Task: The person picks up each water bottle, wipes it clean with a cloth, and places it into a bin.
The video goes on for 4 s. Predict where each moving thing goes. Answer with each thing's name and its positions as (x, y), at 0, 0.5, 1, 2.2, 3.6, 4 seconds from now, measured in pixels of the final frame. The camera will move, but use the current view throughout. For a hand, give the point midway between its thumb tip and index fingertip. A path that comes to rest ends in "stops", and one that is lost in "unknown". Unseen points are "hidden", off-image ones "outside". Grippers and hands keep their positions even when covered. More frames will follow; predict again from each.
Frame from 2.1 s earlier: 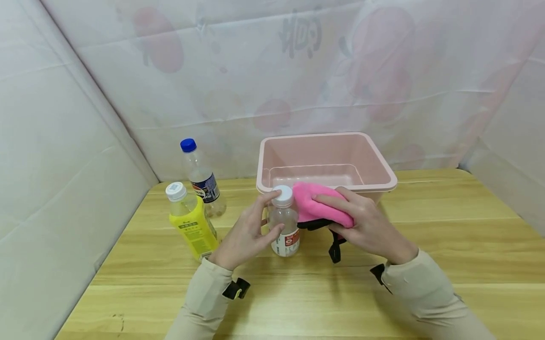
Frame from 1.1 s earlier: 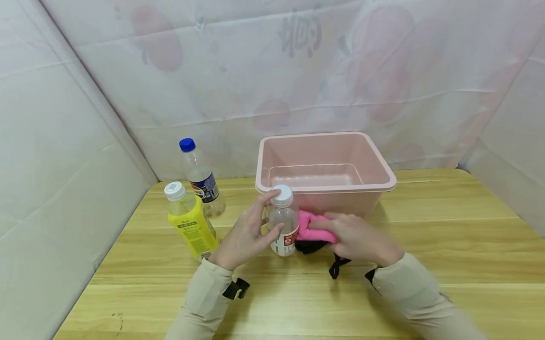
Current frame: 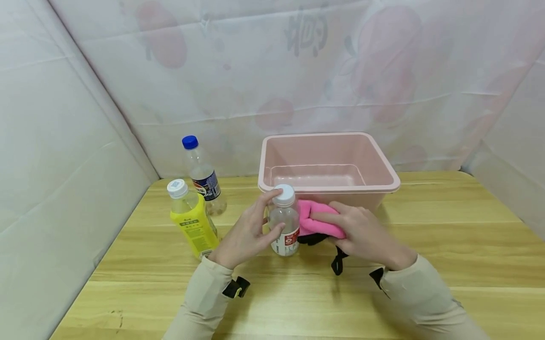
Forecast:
pink cloth with black trim: (319, 222) (319, 208) (318, 214) (319, 224) (327, 222) hidden
left hand: (291, 210) (291, 210) (291, 210) (291, 209) (281, 205) unknown
right hand: (332, 229) (330, 217) (331, 226) (332, 232) (340, 226) unknown

